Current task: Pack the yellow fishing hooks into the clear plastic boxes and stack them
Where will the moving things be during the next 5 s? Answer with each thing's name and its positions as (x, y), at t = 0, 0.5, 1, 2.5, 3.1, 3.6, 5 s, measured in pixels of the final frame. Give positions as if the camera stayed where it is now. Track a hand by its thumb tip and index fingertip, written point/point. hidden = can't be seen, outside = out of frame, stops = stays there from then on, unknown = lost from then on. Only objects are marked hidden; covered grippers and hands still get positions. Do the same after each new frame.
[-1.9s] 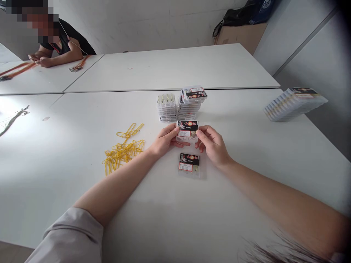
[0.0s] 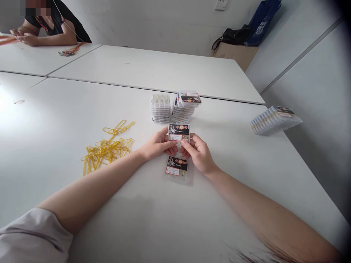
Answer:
left hand: (181, 142)/(178, 135) (180, 142)/(178, 137) (180, 142)/(178, 137) (174, 131)/(173, 147) (173, 131)/(171, 147) (175, 129)/(174, 142) (175, 134)/(177, 138)
right hand: (182, 140)/(181, 142) (181, 140)/(181, 143) (181, 141)/(181, 143) (176, 148)/(177, 139) (175, 149)/(177, 140) (176, 147)/(179, 139) (179, 149)/(189, 125)

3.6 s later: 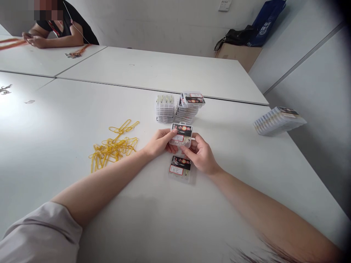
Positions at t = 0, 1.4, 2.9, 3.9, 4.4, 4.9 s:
clear plastic hook box with black label: (181, 135) (186, 136) (178, 168) stops
clear plastic hook box with black label: (192, 99) (192, 99) (192, 99) (187, 133) (184, 132) (181, 133)
left hand: (179, 129)/(178, 141) (179, 134)/(182, 138) (186, 114)/(193, 95) (180, 132)/(183, 127) (178, 130)/(176, 125) (177, 138)/(177, 119)
right hand: (180, 146)/(183, 139) (183, 148)/(193, 124) (193, 141)/(185, 142) (192, 134)/(193, 125) (188, 138)/(194, 132) (183, 144)/(193, 144)

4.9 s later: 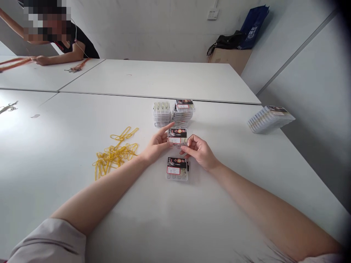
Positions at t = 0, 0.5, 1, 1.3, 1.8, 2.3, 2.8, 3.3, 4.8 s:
left hand: (174, 142)/(174, 123) (177, 145)/(172, 122) (177, 144)/(172, 122) (177, 146)/(172, 121) (176, 145)/(173, 122) (176, 144)/(176, 126) (175, 138)/(174, 132) (179, 139)/(177, 136) (173, 137)/(173, 128)
right hand: (180, 146)/(190, 146) (178, 149)/(189, 149) (179, 150)/(188, 150) (178, 150)/(189, 150) (178, 150)/(189, 150) (179, 150)/(189, 150) (180, 151)/(189, 153) (180, 152)/(186, 155) (181, 147)/(187, 135)

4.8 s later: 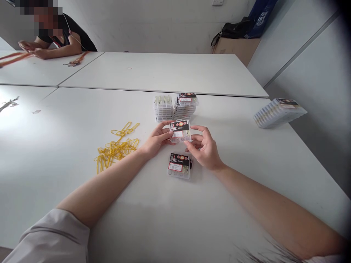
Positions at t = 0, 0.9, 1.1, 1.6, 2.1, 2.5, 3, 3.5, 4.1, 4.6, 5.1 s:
clear plastic hook box with black label: (180, 131) (177, 137) (178, 133) (178, 135) (179, 134) (179, 134) (179, 134) (180, 133) (181, 133) (177, 137) (178, 140)
left hand: (175, 132)/(175, 123) (172, 134)/(184, 130) (171, 135)/(184, 130) (167, 134)/(184, 135) (169, 131)/(184, 136) (170, 131)/(184, 136) (171, 130)/(184, 135) (171, 129)/(185, 136) (175, 131)/(180, 139) (182, 139)/(180, 131) (185, 146)/(182, 134)
right hand: (184, 143)/(190, 130) (181, 148)/(175, 131) (183, 144)/(183, 124) (181, 147)/(187, 124) (182, 148)/(189, 123) (181, 147)/(189, 122) (181, 147)/(189, 123) (182, 146)/(190, 123) (186, 143)/(191, 122) (186, 143)/(182, 141) (187, 147)/(182, 147)

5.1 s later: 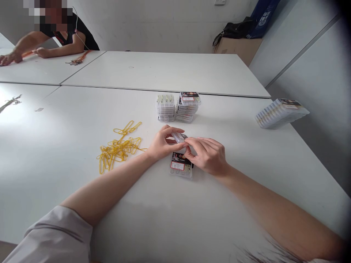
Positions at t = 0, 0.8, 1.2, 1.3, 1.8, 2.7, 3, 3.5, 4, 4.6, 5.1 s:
clear plastic hook box with black label: (180, 139) (183, 135) (180, 132) (180, 132) (178, 132) (180, 133) stops
left hand: (187, 145)/(184, 133) (175, 128)/(181, 127) (163, 115)/(169, 125) (164, 116)/(167, 125) (163, 119)/(173, 125) (184, 148)/(182, 128) (183, 146)/(181, 128) (184, 145)/(183, 129) (184, 149)/(185, 129) (186, 145)/(186, 131) (187, 145)/(184, 132)
right hand: (189, 146)/(184, 145) (187, 142)/(190, 125) (189, 139)/(187, 145) (190, 138)/(188, 146) (189, 138)/(189, 146) (184, 144)/(182, 146) (185, 142)/(182, 146) (183, 144)/(180, 145) (183, 145)/(180, 146) (183, 144)/(179, 146) (183, 146)/(182, 149)

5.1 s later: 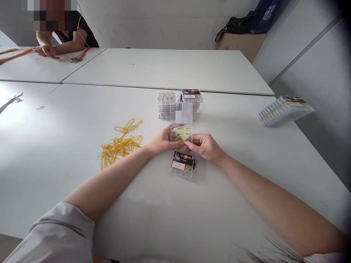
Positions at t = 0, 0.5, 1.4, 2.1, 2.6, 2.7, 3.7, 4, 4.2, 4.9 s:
right hand: (184, 144)/(183, 147) (184, 144)/(184, 146) (185, 147)/(189, 151) (185, 145)/(183, 146) (185, 145)/(181, 147) (184, 146)/(182, 146) (185, 148)/(183, 148) stops

